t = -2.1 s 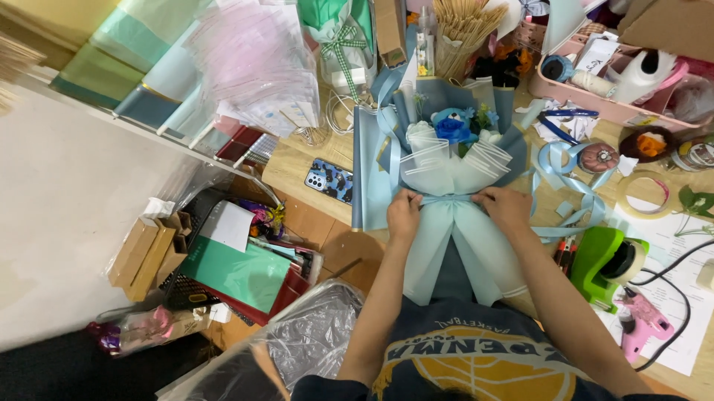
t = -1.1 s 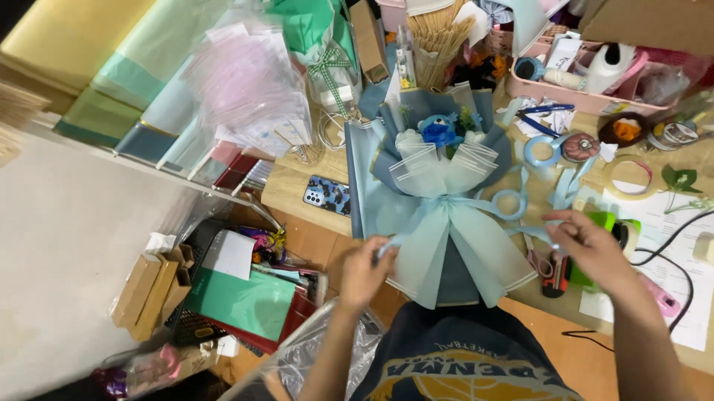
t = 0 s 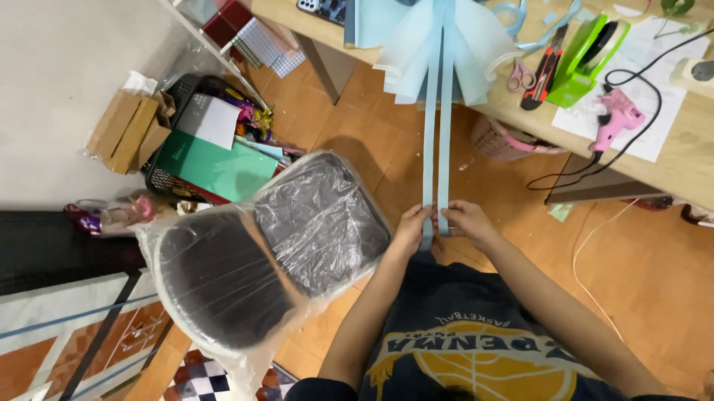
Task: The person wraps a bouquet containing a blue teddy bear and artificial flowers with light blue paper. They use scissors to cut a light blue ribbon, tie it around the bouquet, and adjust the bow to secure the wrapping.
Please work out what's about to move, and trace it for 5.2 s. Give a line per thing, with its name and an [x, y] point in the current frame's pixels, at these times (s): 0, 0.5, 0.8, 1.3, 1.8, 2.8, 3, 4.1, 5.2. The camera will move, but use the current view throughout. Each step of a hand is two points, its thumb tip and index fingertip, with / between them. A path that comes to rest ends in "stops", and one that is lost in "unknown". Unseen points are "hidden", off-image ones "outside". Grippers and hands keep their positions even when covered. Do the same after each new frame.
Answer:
long light blue ribbon: [438, 117] [436, 155] [432, 163] [442, 93] [448, 24] outside outside outside outside
left hand: [435, 205]/[434, 203] [426, 235]/[431, 233] [424, 243]/[426, 241] [399, 209]/[385, 194] [433, 17]/[435, 9] outside outside outside outside
right hand: [438, 208]/[441, 207] [431, 246]/[436, 238] [427, 254]/[433, 246] [467, 220]/[474, 207] [478, 25]/[473, 21] outside outside outside outside

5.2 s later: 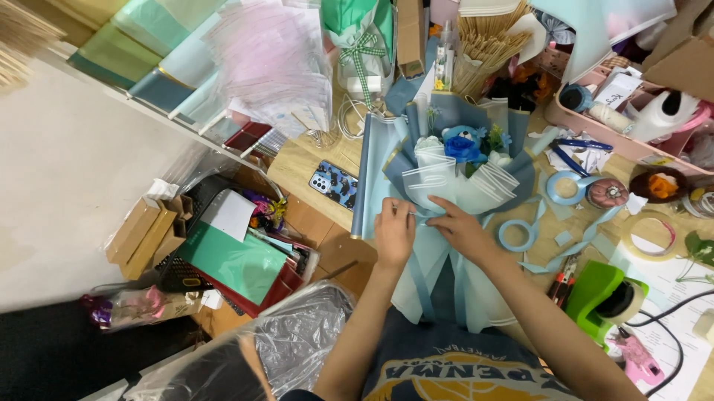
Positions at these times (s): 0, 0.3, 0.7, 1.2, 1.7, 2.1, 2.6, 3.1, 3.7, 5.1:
long light blue ribbon: [427, 216] [428, 220] [449, 213] [463, 217] [457, 216] stops
left hand: [409, 212]/[410, 212] [414, 205]/[432, 223] [432, 204]/[439, 199] [444, 205]/[455, 195] [460, 222]/[452, 203] [454, 216]/[447, 212] [452, 211]/[450, 212] [450, 210]/[448, 210] [458, 223]/[449, 220] [450, 212]/[443, 210]
right hand: [436, 222]/[427, 222] [440, 208]/[432, 205] [462, 206]/[465, 199] [484, 205]/[486, 193] [465, 213]/[461, 207] [457, 217]/[457, 206] [466, 198]/[464, 204] [470, 198]/[468, 201] [470, 201]/[471, 202] [461, 231]/[469, 226]

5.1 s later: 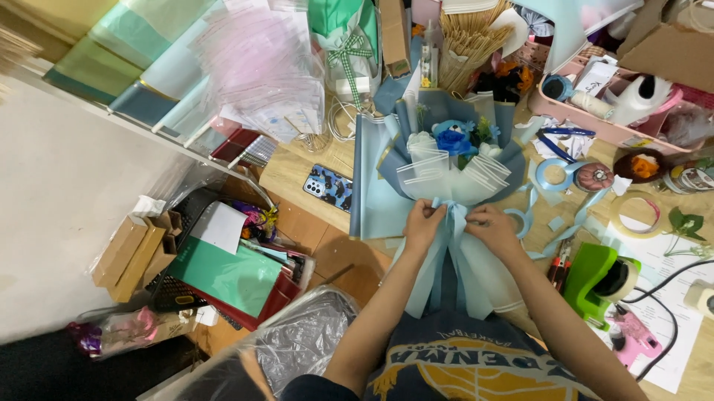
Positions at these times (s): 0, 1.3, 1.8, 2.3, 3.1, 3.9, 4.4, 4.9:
long light blue ribbon: [452, 209] [448, 211] [450, 210] [451, 213] [450, 212] [446, 214] [443, 260] [428, 278]
left hand: [446, 206]/[438, 205] [425, 206]/[417, 207] [421, 204]/[417, 205] [432, 215]/[418, 210] [425, 206]/[424, 209] [391, 202]/[391, 197] [431, 282]/[428, 261] [426, 338]/[426, 342]
right hand: [458, 224]/[464, 218] [478, 211]/[477, 204] [479, 207]/[479, 200] [469, 223]/[478, 219] [491, 216]/[496, 205] [537, 236]/[543, 232] [467, 334]/[449, 315] [452, 216]/[472, 214]

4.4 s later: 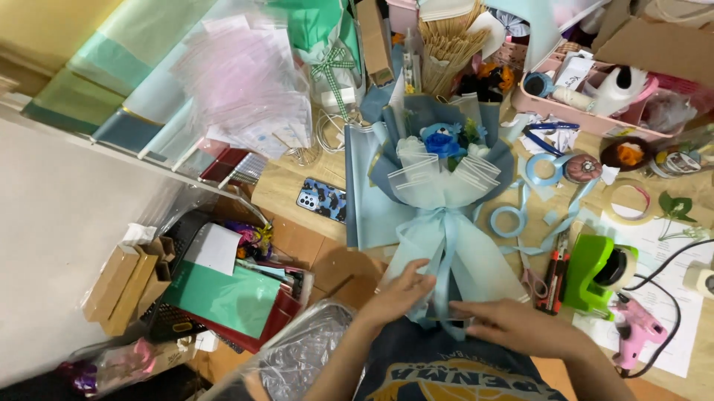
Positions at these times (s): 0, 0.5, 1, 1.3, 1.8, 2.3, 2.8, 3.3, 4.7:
blue-wrapped teddy bear and flower bouquet: [445, 189] [436, 192] [436, 208] [467, 232] [500, 243] [439, 235] stops
long light blue ribbon: [445, 256] [430, 276] [440, 329] [440, 329] [440, 329] [440, 329] [440, 329] [458, 190] [444, 223]
left hand: [435, 279]/[430, 259] [434, 338]/[434, 342] [480, 379]/[474, 381] [570, 381]/[549, 364] [425, 292]/[426, 267] [405, 222]/[394, 205] [447, 188]/[420, 176] [443, 207]/[455, 205] [421, 219]/[422, 203]
right hand: [475, 329]/[455, 311] [449, 213]/[468, 209] [438, 232]/[455, 225] [467, 261]/[466, 255] [457, 292]/[465, 289] [508, 380]/[492, 349] [467, 229]/[484, 223] [471, 215]/[465, 208] [472, 226]/[470, 216]

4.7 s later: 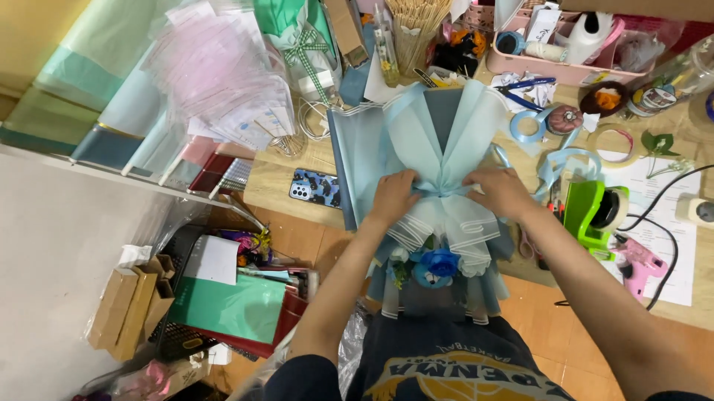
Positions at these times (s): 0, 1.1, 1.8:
left hand: [418, 195]/[416, 179] [412, 193]/[412, 176] [433, 177]/[431, 183]
right hand: [470, 194]/[467, 184] [463, 184]/[466, 193] [450, 162]/[448, 167]

